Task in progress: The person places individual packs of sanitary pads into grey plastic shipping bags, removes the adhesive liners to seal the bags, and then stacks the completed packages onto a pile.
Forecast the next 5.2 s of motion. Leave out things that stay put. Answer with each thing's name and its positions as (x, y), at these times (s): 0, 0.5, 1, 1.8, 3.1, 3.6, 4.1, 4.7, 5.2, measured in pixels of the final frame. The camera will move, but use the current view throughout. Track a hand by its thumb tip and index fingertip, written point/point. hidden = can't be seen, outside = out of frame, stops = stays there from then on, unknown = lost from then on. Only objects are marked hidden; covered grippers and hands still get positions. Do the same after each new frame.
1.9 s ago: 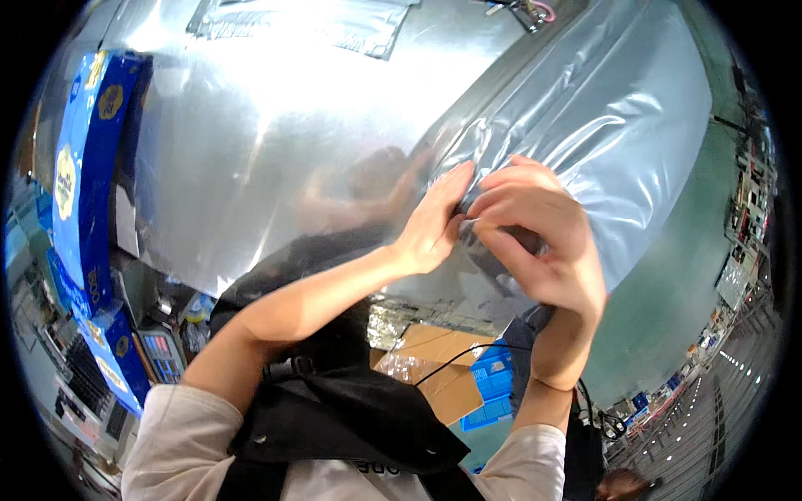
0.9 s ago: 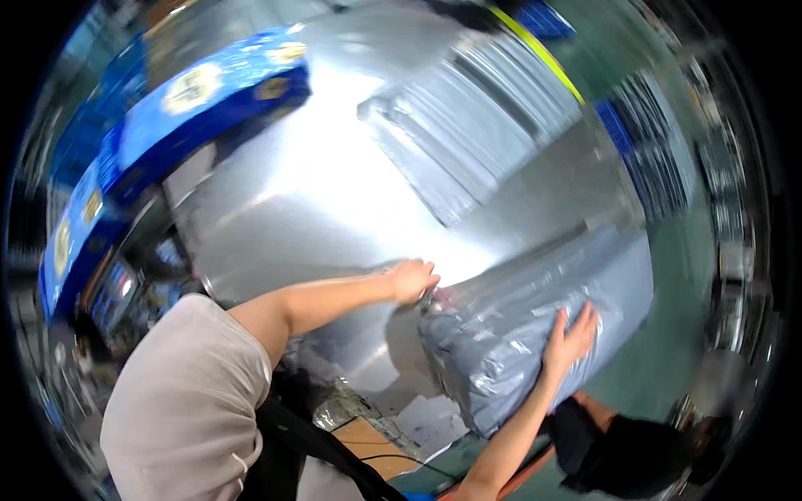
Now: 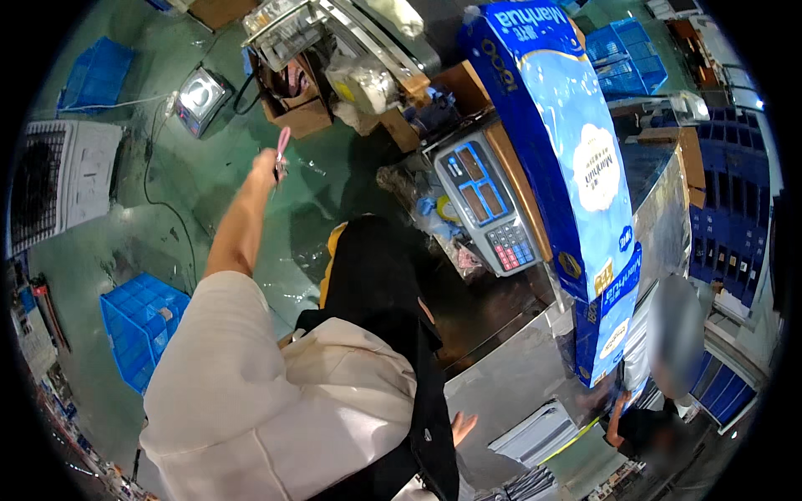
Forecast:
blue Manhua pack: (608, 319) (608, 319) (608, 319) (608, 319) (496, 402) (481, 408) (486, 377) stops
grey plastic shipping bag: (536, 435) (536, 435) (536, 435) (536, 435) (536, 435) (536, 435) (551, 449) (544, 441) (536, 434)
left hand: (268, 153)/(273, 156) (327, 171)/(325, 173) (456, 291)/(461, 284) (626, 217)/(636, 212) (516, 390)/(516, 379) (540, 413)/(543, 415) (550, 427)/(551, 424) (545, 393)/(546, 392) (524, 357)/(523, 353)
right hand: (459, 417)/(472, 415) (499, 434)/(513, 441) outside (357, 474)/(357, 471) (478, 430)/(481, 433) (523, 448)/(518, 459) (542, 436)/(538, 440) (500, 442)/(500, 438) (470, 407)/(468, 407)

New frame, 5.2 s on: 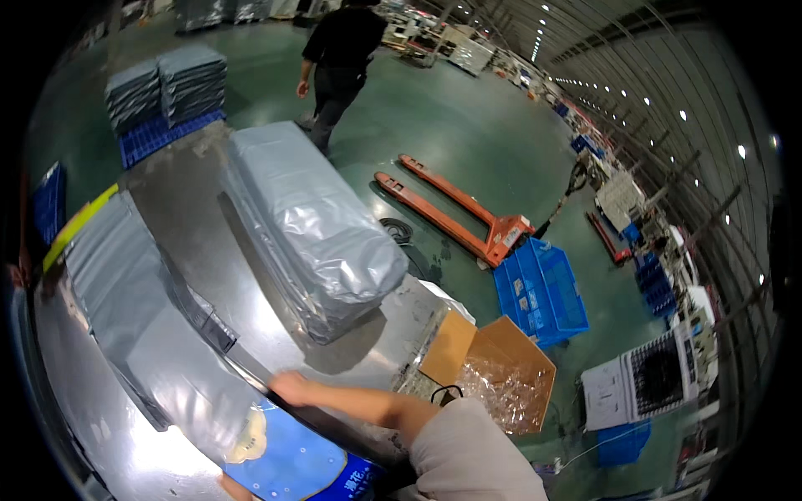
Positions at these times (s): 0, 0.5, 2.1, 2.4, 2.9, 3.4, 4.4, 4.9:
grey plastic shipping bag: (150, 332) (241, 436) (265, 442) (282, 449) (332, 495) (332, 495) (302, 474) (267, 443)
clear adhesive liner strip: hidden hidden hidden hidden (484, 393) (491, 368) hidden hidden
left hand: (224, 458)/(223, 457) (277, 476)/(284, 484) outside outside outside outside outside (277, 489)/(273, 486)
right hand: (280, 392)/(280, 390) (305, 485)/(304, 476) (332, 497)/(330, 495) outside/(355, 499) (478, 376)/(477, 373) (477, 349)/(480, 356) (392, 432)/(381, 436) (325, 416)/(320, 417)

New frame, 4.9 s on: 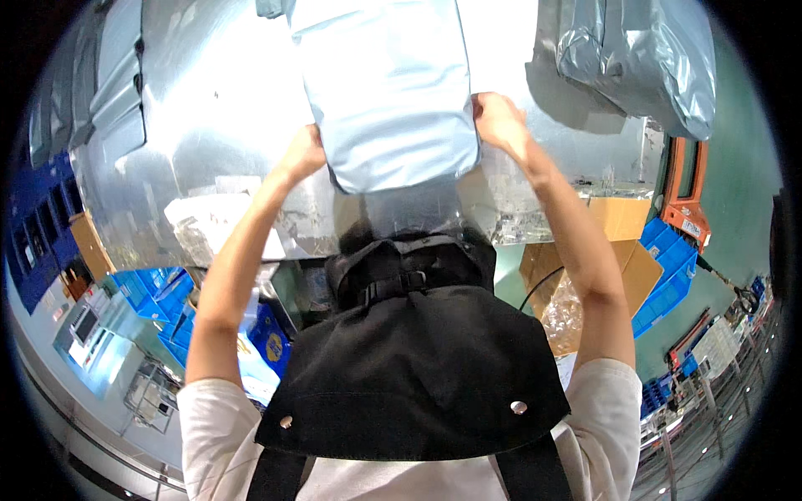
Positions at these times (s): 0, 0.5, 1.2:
grey plastic shipping bag: (388, 85) (389, 87) (382, 24)
left hand: (339, 142)/(338, 138) (292, 159)/(287, 150) (319, 109)/(339, 101)
right hand: (476, 118)/(468, 115) (511, 117)/(516, 104) (470, 67)/(462, 67)

